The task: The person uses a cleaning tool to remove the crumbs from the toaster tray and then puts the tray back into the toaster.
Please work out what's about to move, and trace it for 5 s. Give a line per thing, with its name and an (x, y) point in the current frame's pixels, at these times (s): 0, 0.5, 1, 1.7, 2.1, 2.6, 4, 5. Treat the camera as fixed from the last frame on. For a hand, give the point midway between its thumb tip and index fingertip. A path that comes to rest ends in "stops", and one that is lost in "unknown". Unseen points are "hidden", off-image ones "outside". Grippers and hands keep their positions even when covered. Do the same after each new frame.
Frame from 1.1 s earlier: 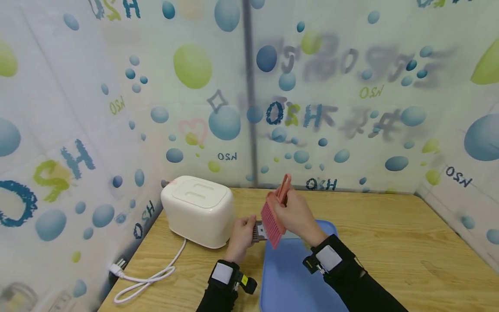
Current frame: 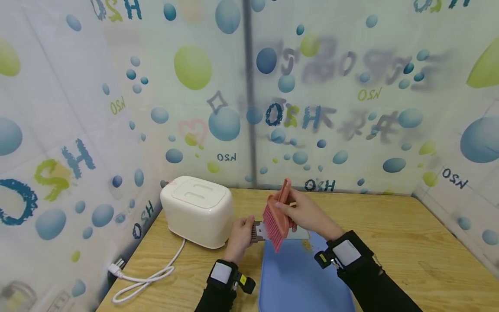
pink hand brush: (278, 218) (280, 216) (287, 215) (298, 215) (306, 213) (312, 212) (315, 215) (312, 208)
metal toaster crumb tray: (290, 234) (267, 230) (269, 229) (275, 228) stops
right hand: (281, 201) (286, 201) (296, 199) (308, 199) (314, 198) (319, 197) (326, 202) (325, 193)

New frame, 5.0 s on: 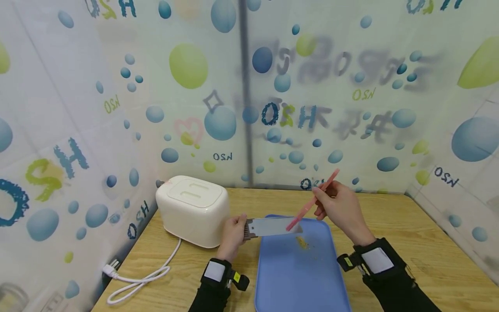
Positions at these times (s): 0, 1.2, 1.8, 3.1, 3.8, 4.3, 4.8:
pink hand brush: (308, 207) (272, 212) (275, 215) (293, 216) (300, 216) (304, 215) (309, 215)
metal toaster crumb tray: (273, 226) (280, 231) (285, 231) (269, 227) stops
right hand: (320, 192) (279, 197) (286, 199) (304, 200) (311, 199) (317, 201) (321, 202)

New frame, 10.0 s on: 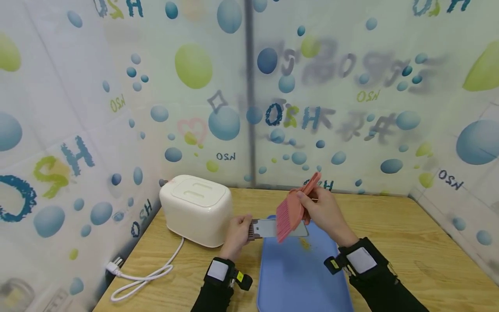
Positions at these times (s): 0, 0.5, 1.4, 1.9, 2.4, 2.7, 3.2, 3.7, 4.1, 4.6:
pink hand brush: (293, 210) (279, 209) (277, 215) (279, 217) (281, 218) (282, 218) (285, 217) (287, 217) (289, 218) (292, 218)
metal toaster crumb tray: (274, 229) (284, 231) (287, 233) (290, 232) (259, 229) (259, 228) (262, 228) (264, 227) (267, 227) (269, 228)
right hand: (303, 193) (288, 192) (285, 197) (289, 200) (292, 201) (293, 201) (297, 202) (299, 201) (302, 202) (305, 202)

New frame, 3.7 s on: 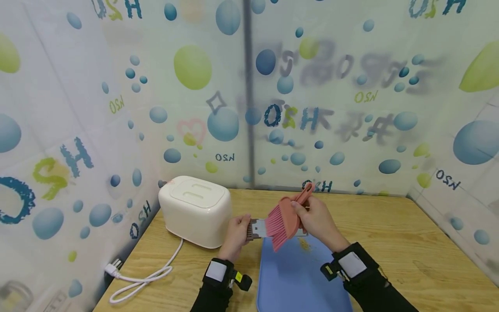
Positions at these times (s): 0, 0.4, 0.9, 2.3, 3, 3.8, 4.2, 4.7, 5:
pink hand brush: (286, 218) (289, 218) (292, 219) (298, 219) (301, 220) (304, 220) stops
metal toaster crumb tray: (264, 228) (266, 228) (268, 228) (273, 228) stops
right hand: (298, 202) (301, 202) (304, 202) (311, 203) (314, 203) (318, 204) stops

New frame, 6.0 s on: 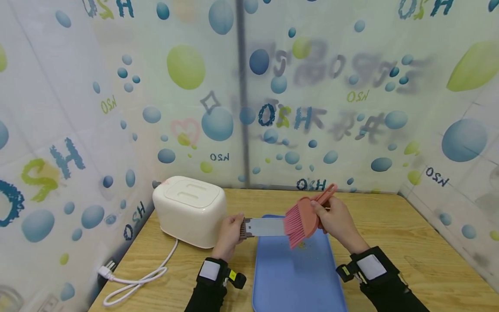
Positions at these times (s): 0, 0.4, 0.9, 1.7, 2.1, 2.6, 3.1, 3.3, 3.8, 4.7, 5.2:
pink hand brush: (304, 218) (307, 218) (309, 217) (311, 216) (309, 214) (310, 216) (311, 216) (312, 216) (315, 213) (290, 211) (274, 212)
metal toaster crumb tray: (270, 226) (270, 227) (270, 227) (270, 227) (271, 227) (271, 227) (271, 228) (271, 228) (271, 227) (271, 230) (280, 234)
right hand: (318, 202) (321, 202) (323, 202) (323, 201) (323, 200) (323, 201) (326, 202) (327, 202) (329, 199) (299, 196) (283, 194)

